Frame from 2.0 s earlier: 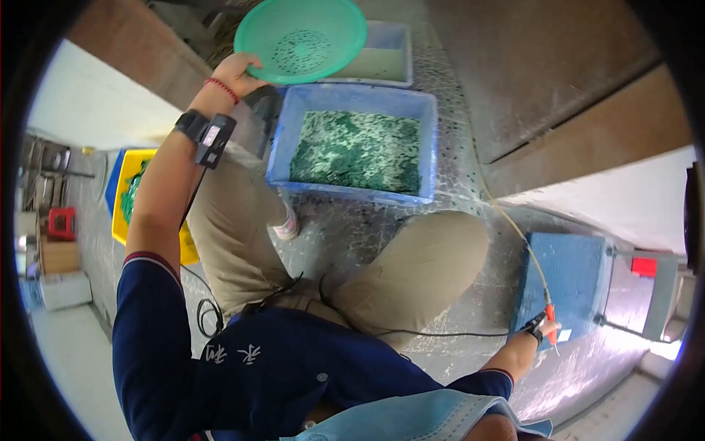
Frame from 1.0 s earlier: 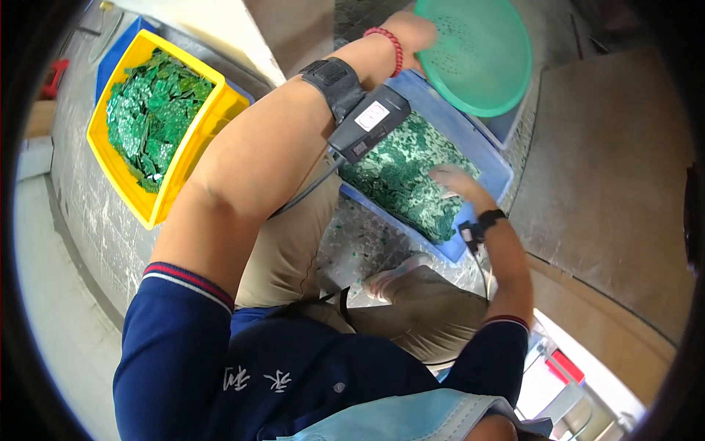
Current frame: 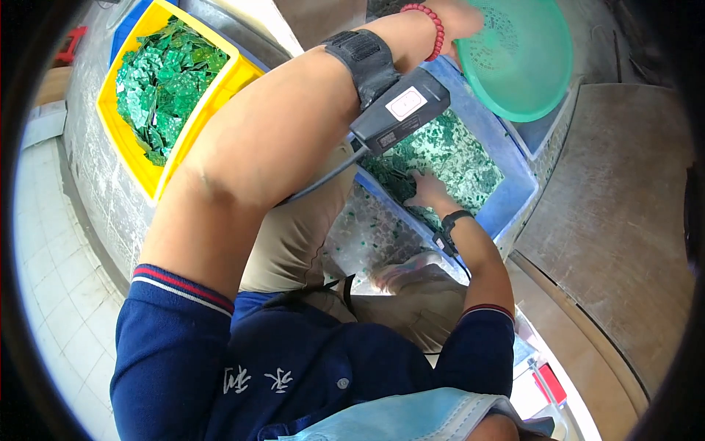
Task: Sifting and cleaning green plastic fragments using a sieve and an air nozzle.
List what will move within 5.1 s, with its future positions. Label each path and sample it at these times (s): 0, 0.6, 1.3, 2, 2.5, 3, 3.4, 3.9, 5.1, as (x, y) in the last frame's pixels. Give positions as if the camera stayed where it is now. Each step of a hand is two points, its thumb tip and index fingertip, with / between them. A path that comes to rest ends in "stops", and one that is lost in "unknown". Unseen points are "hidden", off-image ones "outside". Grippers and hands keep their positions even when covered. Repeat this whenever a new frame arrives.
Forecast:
round green plastic sieve: (513, 53) (509, 59) (492, 37) (499, 56) (493, 39) (488, 57) (492, 62) stops
handful of green plastic fragments: hidden hidden (446, 188) (552, 101) (491, 47) (482, 53) (487, 58) stops
left hand: (476, 22)/(489, 26) (474, 35)/(479, 31) (467, 64)/(463, 52) (470, 79)/(469, 61) (471, 71)/(463, 56) (456, 35)/(457, 36) (461, 35)/(456, 37) stops
right hand: (411, 206)/(418, 172) (407, 209)/(412, 175) (442, 198)/(459, 180) (560, 101)/(555, 98) (534, 112)/(526, 109) (452, 200)/(472, 208) (445, 204)/(468, 218) (436, 206)/(458, 220) (433, 213)/(443, 228)

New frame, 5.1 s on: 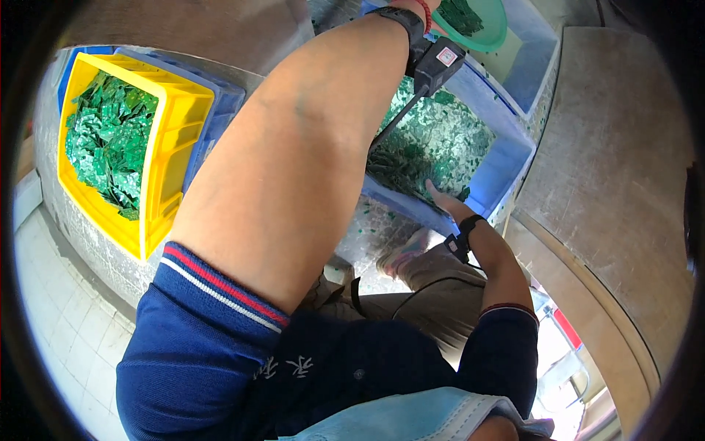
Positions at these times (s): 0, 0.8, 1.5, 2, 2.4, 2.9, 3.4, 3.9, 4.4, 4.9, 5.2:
round green plastic sieve: (468, 20) (470, 19) (467, 13) (459, 9) (459, 8) (460, 8) (460, 8) (454, 6) outside outside (475, 8)
handful of green plastic fragments: (460, 17) (463, 16) (460, 12) (452, 8) (452, 9) (452, 8) (452, 9) (447, 7) (445, 5) (458, 9) (463, 14)
handful of green plastic fragments: hidden hidden hidden hidden hidden hidden hidden hidden (465, 123) (526, 110) (524, 12)
left hand: outside outside outside outside outside (423, 26)/(406, 6) (431, 28)/(414, 5) (425, 27)/(413, 3) (421, 21)/(411, 1) (432, 32)/(420, 9) (437, 39)/(428, 19)
right hand: (427, 186)/(440, 196) (409, 200)/(420, 199) (415, 166)/(434, 142) (402, 173)/(398, 117) (395, 174)/(382, 145) (395, 169)/(381, 153) (408, 177)/(395, 147) (408, 167)/(394, 153) (458, 138)/(465, 111) (519, 112)/(537, 89) (512, 12)/(533, 5)

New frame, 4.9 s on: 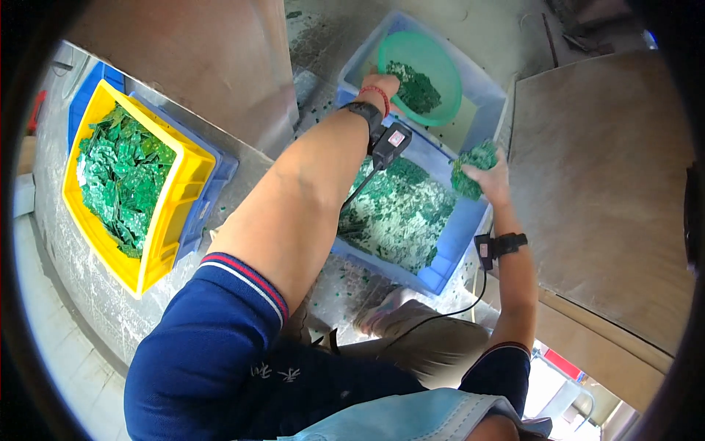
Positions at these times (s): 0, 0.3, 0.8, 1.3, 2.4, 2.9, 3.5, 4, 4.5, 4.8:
round green plastic sieve: (420, 78) (428, 85) (412, 76) (409, 77) (407, 77) (406, 77) (404, 77) (406, 77) (413, 75) (430, 83)
handful of green plastic fragments: (474, 169) (465, 82) (419, 86) hidden hidden hidden hidden hidden hidden hidden
handful of green plastic fragments: hidden hidden hidden hidden hidden hidden hidden (372, 167) (446, 163) (451, 92)
left hand: (394, 111)/(385, 92) (398, 117)/(390, 101) (391, 111)/(377, 95) (388, 114)/(375, 97) (397, 116)/(378, 94) (391, 113)/(373, 95) (381, 88)/(375, 87) (376, 104)/(373, 91) (386, 108)/(381, 93) (405, 91)/(400, 88)
right hand: (467, 171)/(483, 148) (454, 86)/(474, 73) (440, 205)/(440, 191) (418, 179)/(441, 189) (391, 159)/(423, 173) (380, 146)/(403, 146) (349, 150)/(367, 152) (375, 159)/(385, 156) (452, 162)/(449, 155) (469, 82)/(467, 85)

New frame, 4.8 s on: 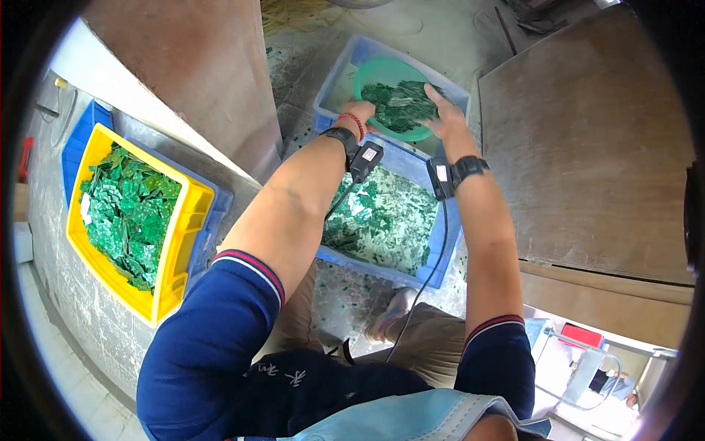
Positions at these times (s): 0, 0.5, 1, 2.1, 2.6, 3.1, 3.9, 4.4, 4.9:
round green plastic sieve: (397, 98) (404, 98) (465, 133) (471, 123) (459, 114) (442, 97) (452, 101) (460, 105) (454, 108)
left hand: (375, 108)/(371, 107) (384, 131)/(377, 116) (415, 96)/(404, 91) (323, 81)/(322, 80) (380, 123)/(378, 79) (369, 109)/(359, 63) (372, 102)/(361, 58) (370, 106)/(359, 63) (376, 116)/(369, 74)
right hand: (430, 90)/(430, 94) (437, 136)/(427, 138) (444, 171)/(459, 165) (470, 152)/(467, 146) (446, 156)/(458, 147) (435, 145)/(440, 139) (434, 131)/(446, 128) (436, 140)/(446, 137) (431, 141)/(441, 145)

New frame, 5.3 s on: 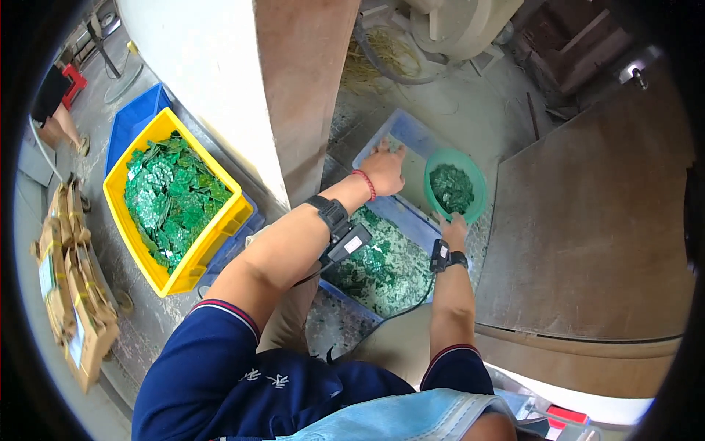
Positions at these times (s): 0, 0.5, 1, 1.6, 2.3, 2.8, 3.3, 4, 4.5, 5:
round green plastic sieve: (456, 187) (461, 193) (458, 177) (453, 179) (459, 179) (454, 178) (455, 176) (450, 205) (467, 197) (415, 167)
left hand: (400, 180)/(402, 147) (394, 177)/(396, 145) (389, 179)/(393, 151) (386, 180)/(390, 152) (388, 182)/(391, 159) (388, 183)/(392, 155) (392, 183)/(391, 151) (432, 198)/(417, 184) (428, 209)/(430, 200) (387, 173)/(388, 162)
right hand: (440, 216)/(452, 216) (442, 218)/(452, 220) (441, 210)/(449, 212) (436, 212)/(444, 213) (442, 209)/(451, 214) (438, 211)/(447, 216) (451, 208)/(453, 207) (449, 239)/(450, 234) (538, 299)/(524, 278) outside/(452, 437)

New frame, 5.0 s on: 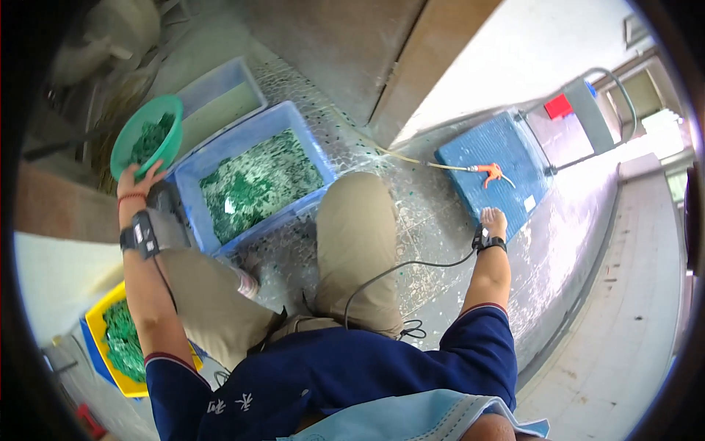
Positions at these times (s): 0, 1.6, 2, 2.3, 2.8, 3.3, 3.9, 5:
round green plastic sieve: (148, 138) (153, 135) (145, 129) (136, 125) (144, 112) (166, 104) (159, 114) (163, 116)
metal scraper with orange handle: hidden hidden (330, 9) (189, 157) (218, 98) (203, 100) (188, 122) (205, 97)
left hand: (137, 165)/(140, 158) (161, 152)/(159, 150) (145, 145)/(154, 142) (139, 145)/(147, 140) (148, 139)/(148, 130) (167, 133)/(155, 124) (160, 140)/(149, 134) (174, 149)/(166, 154)
right hand: (495, 211)/(489, 208) (497, 172)/(501, 173) (321, 65)/(326, 45) (208, 169)/(212, 149) (233, 119)/(251, 114) (216, 119)/(238, 114) (208, 137)/(222, 130) (219, 117)/(236, 109)

